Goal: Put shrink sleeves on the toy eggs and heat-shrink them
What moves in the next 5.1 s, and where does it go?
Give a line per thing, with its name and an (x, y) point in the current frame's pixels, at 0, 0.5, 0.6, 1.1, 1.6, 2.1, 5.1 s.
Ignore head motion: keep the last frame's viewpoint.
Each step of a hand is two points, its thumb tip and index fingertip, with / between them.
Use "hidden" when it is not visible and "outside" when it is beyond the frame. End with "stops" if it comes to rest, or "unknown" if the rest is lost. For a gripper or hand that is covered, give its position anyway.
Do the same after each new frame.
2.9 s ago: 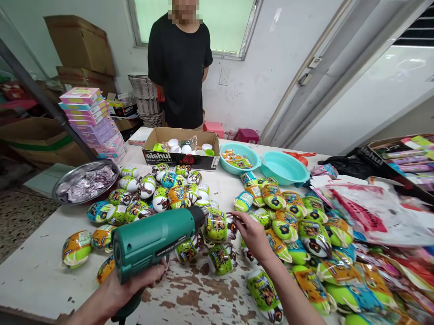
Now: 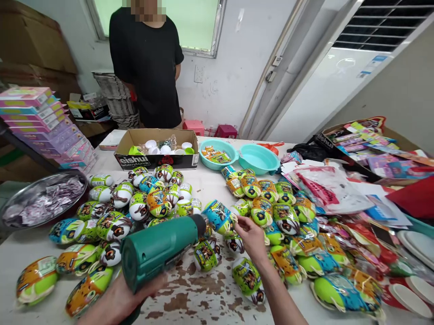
green heat gun: (161, 247) (152, 248) (149, 249) (140, 249) (138, 268) (102, 264) (89, 293)
blue-sleeved green toy egg: (220, 218) (212, 226) (211, 231) (204, 246) (206, 244) (194, 231) (168, 182)
right hand: (233, 221)/(233, 217) (218, 234)/(218, 233) (218, 238)/(217, 237) (220, 237)/(217, 231) (212, 251)/(213, 242) (198, 238)/(200, 232) (205, 236)/(205, 227)

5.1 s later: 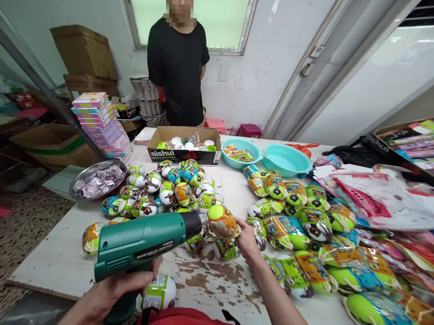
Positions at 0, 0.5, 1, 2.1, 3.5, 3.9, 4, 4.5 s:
green heat gun: (144, 243) (165, 224) (134, 233) (85, 247) (248, 291) (232, 302) (229, 305) (209, 300)
orange-sleeved green toy egg: (223, 222) (230, 217) (206, 212) (162, 175) stops
green and white toy egg: (159, 293) (159, 293) (159, 293) (155, 262) (159, 267) stops
green and white toy egg: (275, 271) (275, 271) (275, 271) (275, 271) (270, 274) (270, 279) (272, 279) (254, 260)
left hand: (153, 267)/(153, 273) (170, 248)/(164, 258) (139, 253)/(136, 261) (111, 259)/(110, 263) (249, 317)/(245, 308) outside outside outside/(208, 322)
right hand: (228, 225)/(228, 218) (230, 227)/(233, 222) (211, 214)/(213, 211) (154, 282)/(151, 250) (288, 298)/(285, 285) (287, 296)/(284, 287) (289, 296)/(284, 289) (272, 269)/(266, 258)

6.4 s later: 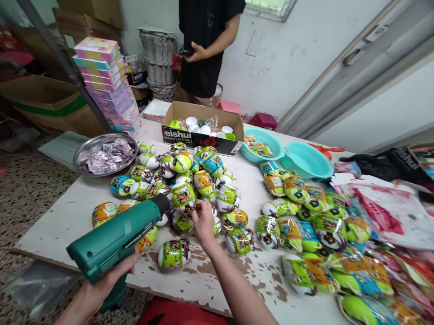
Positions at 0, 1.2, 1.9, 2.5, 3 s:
green heat gun: (119, 238) (266, 243) (254, 281) (216, 294) (208, 284)
green and white toy egg: (183, 195) (193, 205) stops
green and white toy egg: (268, 232) (271, 232) (274, 233) (264, 240) (241, 245)
left hand: (141, 251)/(136, 259) (276, 265)/(269, 264) (275, 316)/(259, 315) outside (223, 324)/outside
right hand: (196, 210)/(195, 204) (282, 246)/(281, 239) (290, 251)/(284, 244) (277, 248)/(270, 238) (254, 254)/(249, 244)

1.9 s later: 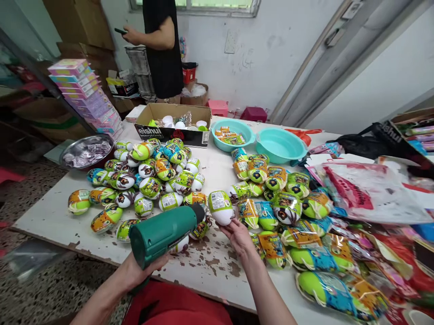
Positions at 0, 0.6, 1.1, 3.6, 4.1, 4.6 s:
green heat gun: (165, 233) (127, 239) (125, 233) (185, 218) (142, 229) (115, 236)
green and white toy egg: (221, 208) (209, 214) (188, 219) hidden hidden hidden
orange-sleeved green toy egg: (248, 213) (248, 213) (248, 213) (231, 207) (209, 201) (189, 200)
left hand: (169, 254)/(165, 259) (129, 262)/(133, 268) (122, 256)/(125, 265) (189, 237)/(187, 236) (144, 251)/(144, 245) (113, 254)/(119, 249)
right hand: (225, 219)/(226, 217) (212, 216)/(213, 211) (192, 223)/(194, 217) (239, 215)/(239, 211) (210, 213)/(212, 210) (201, 201)/(200, 197)

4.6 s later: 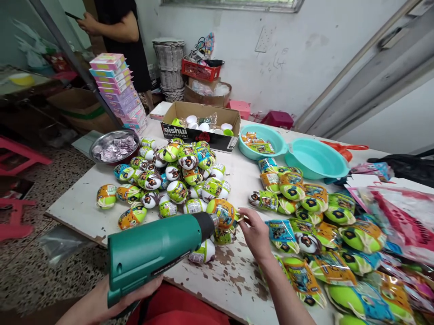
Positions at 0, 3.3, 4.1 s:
green heat gun: (157, 251) (196, 254) (190, 229)
green and white toy egg: hidden (257, 247) (241, 242)
left hand: (159, 274)/(161, 266) (197, 275)/(194, 263) (192, 257)/(188, 264)
right hand: (239, 218)/(237, 214) (272, 251)/(268, 242) (248, 253)/(250, 246)

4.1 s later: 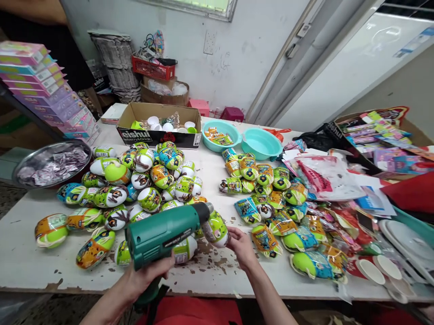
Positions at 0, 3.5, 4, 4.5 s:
green heat gun: (165, 234) (192, 218) (219, 210) (212, 217)
green and white toy egg: (215, 228) (226, 171) stops
green and white toy egg: (233, 185) (230, 196) (225, 189) (225, 189)
left hand: (170, 260)/(168, 269) (199, 230)/(193, 239) (223, 224)/(219, 226) (216, 230)/(211, 235)
right hand: (223, 235)/(224, 229) (230, 206)/(231, 206) (261, 221)/(260, 211) (258, 210)/(257, 209)

